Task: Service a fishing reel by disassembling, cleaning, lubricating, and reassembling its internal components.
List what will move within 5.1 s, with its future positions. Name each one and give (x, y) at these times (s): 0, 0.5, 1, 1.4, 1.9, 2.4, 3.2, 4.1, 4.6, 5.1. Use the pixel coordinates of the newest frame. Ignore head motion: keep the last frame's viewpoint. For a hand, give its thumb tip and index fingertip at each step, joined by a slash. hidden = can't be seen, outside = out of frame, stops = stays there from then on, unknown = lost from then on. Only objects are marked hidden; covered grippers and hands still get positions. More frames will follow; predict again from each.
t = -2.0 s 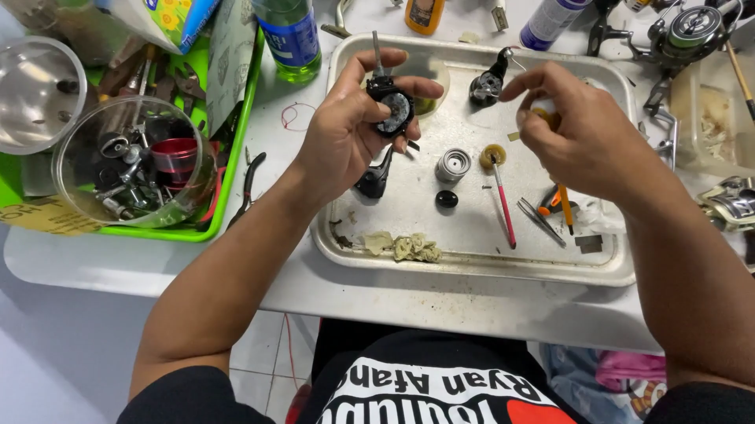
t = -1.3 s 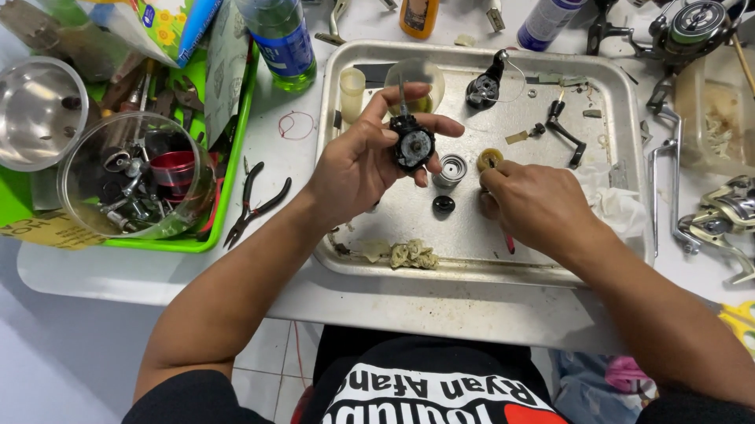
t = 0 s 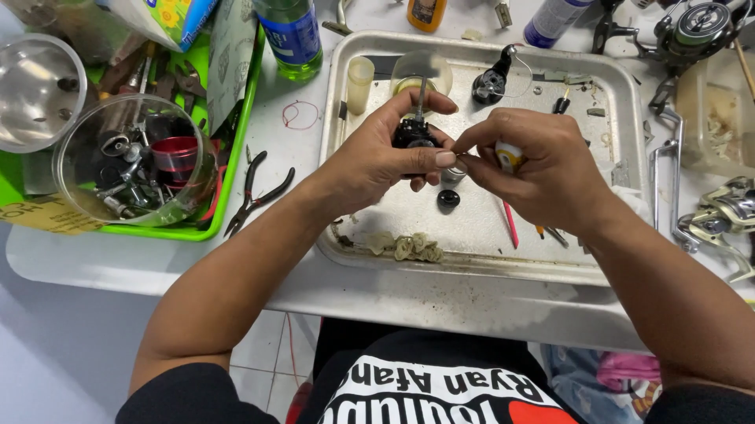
black reel body with shaft: (414, 133) (367, 100) (377, 101) (374, 99) (373, 99) (374, 100) (389, 117) (442, 142) (460, 145) (470, 156)
yellow-handled screwdriver: (511, 159) hidden hidden hidden hidden hidden hidden (609, 188) (583, 176) (582, 163)
silver drive gear: (419, 144) (373, 111) (380, 104) (378, 102) (378, 102) (379, 103) (393, 122) (453, 149) (468, 156) (480, 166)
black reel side cover with foot: (373, 181) (373, 181) (370, 181) (370, 183) (369, 175) (370, 175) (375, 165) stops
left hand: (453, 159)/(449, 112) (390, 70)/(380, 66) (381, 59)/(386, 61) (367, 52)/(387, 58) (362, 50)/(385, 57) (364, 52)/(386, 57) (370, 68)/(408, 71) (426, 125)/(456, 86) (443, 138)/(474, 99) (451, 153)/(482, 133)
right hand: (454, 161)/(459, 155) (409, 165)/(407, 166) (391, 171)/(399, 173) (394, 177)/(401, 180) (401, 176)/(406, 188) (399, 188)/(382, 172) (439, 165)/(448, 151) (585, 119)/(574, 94) (562, 156)/(563, 132) (519, 172)/(543, 141)

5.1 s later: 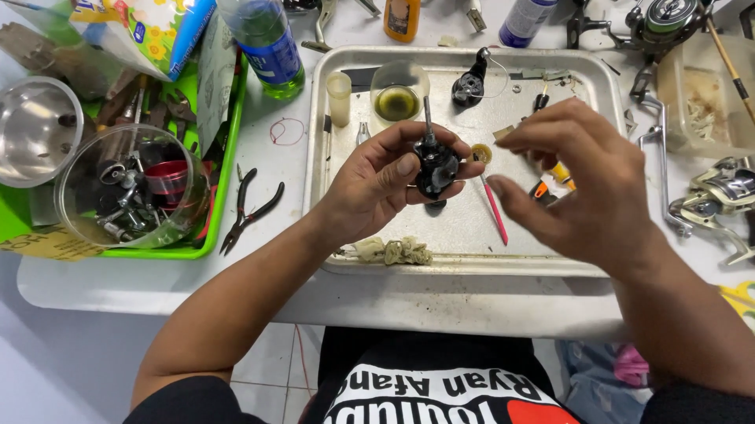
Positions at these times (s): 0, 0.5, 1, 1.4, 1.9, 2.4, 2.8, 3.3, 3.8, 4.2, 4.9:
silver drive gear: (445, 173) (452, 178) (453, 176) (459, 168) (475, 160) (483, 154) (489, 147) (486, 149) (482, 150) (481, 151) (463, 155)
left hand: (414, 164)/(445, 142) (425, 180)/(434, 151) (425, 176)/(438, 147) (421, 167)/(436, 141) (407, 143)/(450, 131) (421, 148)/(452, 120) (435, 176)/(451, 116) (441, 177)/(451, 115) (420, 150)/(446, 109) (425, 156)/(448, 111) (429, 158)/(446, 117)
right hand: (488, 176)/(506, 145) (454, 181)/(466, 166) (458, 178)/(471, 168) (466, 170)/(479, 162) (488, 162)/(493, 160) (497, 155)/(501, 150) (502, 145)/(507, 143) (497, 146)/(502, 144) (494, 146)/(499, 146) (493, 146)/(498, 147) (473, 154)/(482, 154)

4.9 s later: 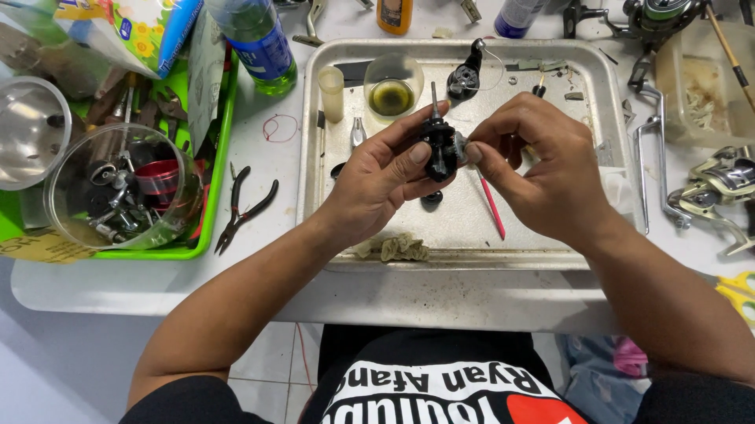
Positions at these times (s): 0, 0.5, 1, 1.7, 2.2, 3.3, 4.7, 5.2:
black reel body with shaft: (438, 147) (437, 149) (435, 147) (379, 93) (378, 99) (426, 157) (468, 201) (468, 198)
silver drive gear: (459, 147) (457, 151) (457, 146) (488, 116) (468, 125) (474, 131) stops
left hand: (424, 151)/(441, 108) (428, 153)/(436, 115) (432, 157)/(431, 105) (369, 108)/(357, 68) (367, 114)/(359, 92) (420, 180)/(417, 128) (451, 202)/(472, 171) (450, 197)/(471, 166)
right hand: (469, 146)/(479, 145) (464, 152)/(474, 153) (466, 148)/(473, 145) (497, 115)/(502, 115) (472, 117)/(481, 126) (496, 148)/(493, 138) (486, 140)/(485, 152) (486, 137)/(485, 149)

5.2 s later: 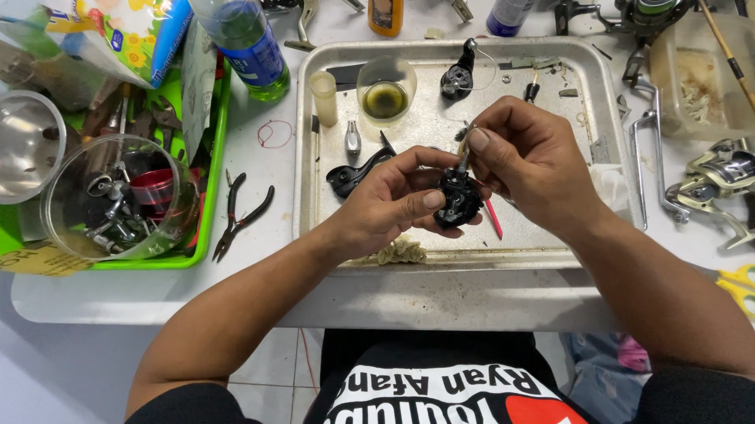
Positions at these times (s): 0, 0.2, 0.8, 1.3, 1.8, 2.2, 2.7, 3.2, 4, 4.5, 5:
black reel body with shaft: (458, 198) (457, 198) (458, 196) (460, 197) (459, 195) (459, 196) (457, 198) (456, 194) (455, 181) stops
left hand: (439, 197)/(460, 166) (439, 197)/(460, 165) (439, 197)/(460, 164) (441, 196)/(462, 164) (438, 196)/(462, 165) (439, 194)/(462, 164) (436, 194)/(457, 164) (438, 193)/(456, 153) (450, 209)/(457, 142) (431, 171)/(456, 156) (436, 171)/(453, 153)
right hand: (474, 137)/(474, 148) (472, 139)/(472, 150) (471, 138)/(474, 150) (478, 129)/(484, 141) (475, 127)/(480, 140) (470, 129)/(477, 142) (461, 141)/(470, 153) (463, 138)/(472, 151) (469, 127)/(477, 138) (465, 132)/(473, 142) (465, 126)/(462, 135)

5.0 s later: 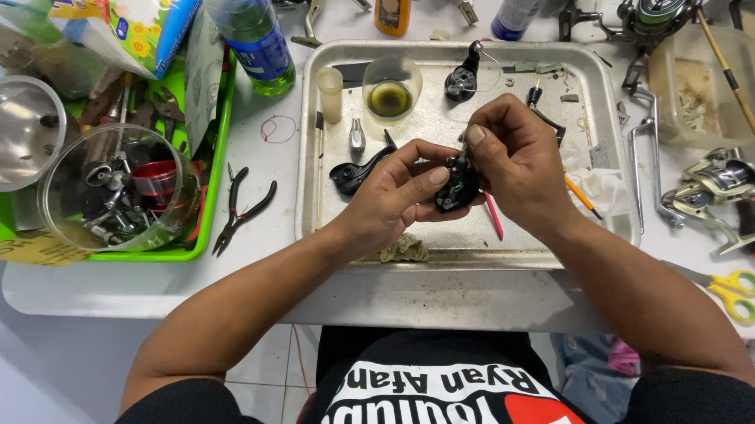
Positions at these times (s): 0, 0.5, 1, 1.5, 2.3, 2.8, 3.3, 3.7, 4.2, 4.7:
black reel body with shaft: (455, 184) (457, 185) (459, 190) (459, 189) (458, 191) (456, 191) (433, 161) (428, 165) (426, 178) (424, 178)
left hand: (443, 171)/(459, 154) (444, 170)/(459, 156) (443, 174)/(458, 159) (448, 174)/(461, 160) (448, 174)/(460, 156) (446, 176)/(462, 156) (419, 161)/(429, 132) (419, 153)/(437, 142) (430, 155)/(426, 161) (432, 153)/(424, 163)
right hand: (473, 128)/(469, 137) (473, 123)/(468, 135) (478, 124)/(472, 134) (474, 124)/(469, 137) (474, 123)/(469, 133) (475, 124)/(468, 135) (454, 162)/(478, 122) (472, 154)/(493, 107) (456, 170)/(456, 157) (456, 171)/(460, 165)

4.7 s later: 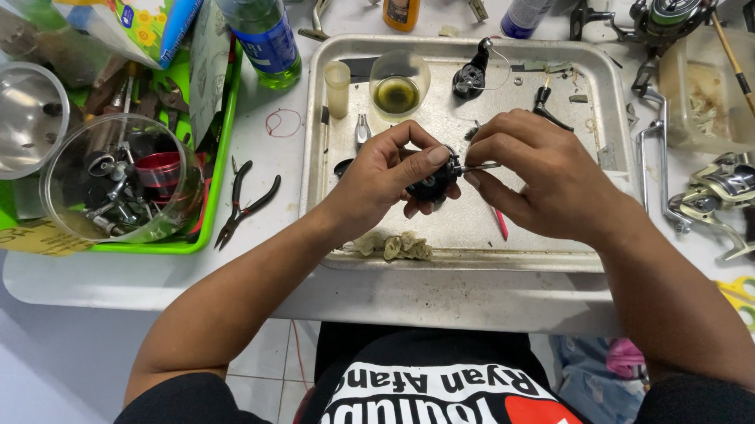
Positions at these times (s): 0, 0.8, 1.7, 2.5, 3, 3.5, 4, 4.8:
black reel body with shaft: (434, 177) (452, 163) (455, 150) (451, 147) (457, 155) (456, 172) (458, 175) (457, 182)
left hand: (444, 151)/(434, 161) (425, 177)/(448, 146) (431, 184)/(446, 134) (437, 190)/(438, 128) (434, 193)/(448, 138) (426, 192)/(457, 151) (427, 193)/(458, 152) (430, 201)/(459, 157)
right hand: (466, 170)/(471, 164) (501, 151)/(502, 159) (485, 158)/(515, 127) (447, 173)/(464, 159) (497, 158)/(540, 101) (496, 161)/(494, 146) (500, 161)/(497, 149) (510, 164)/(508, 150)

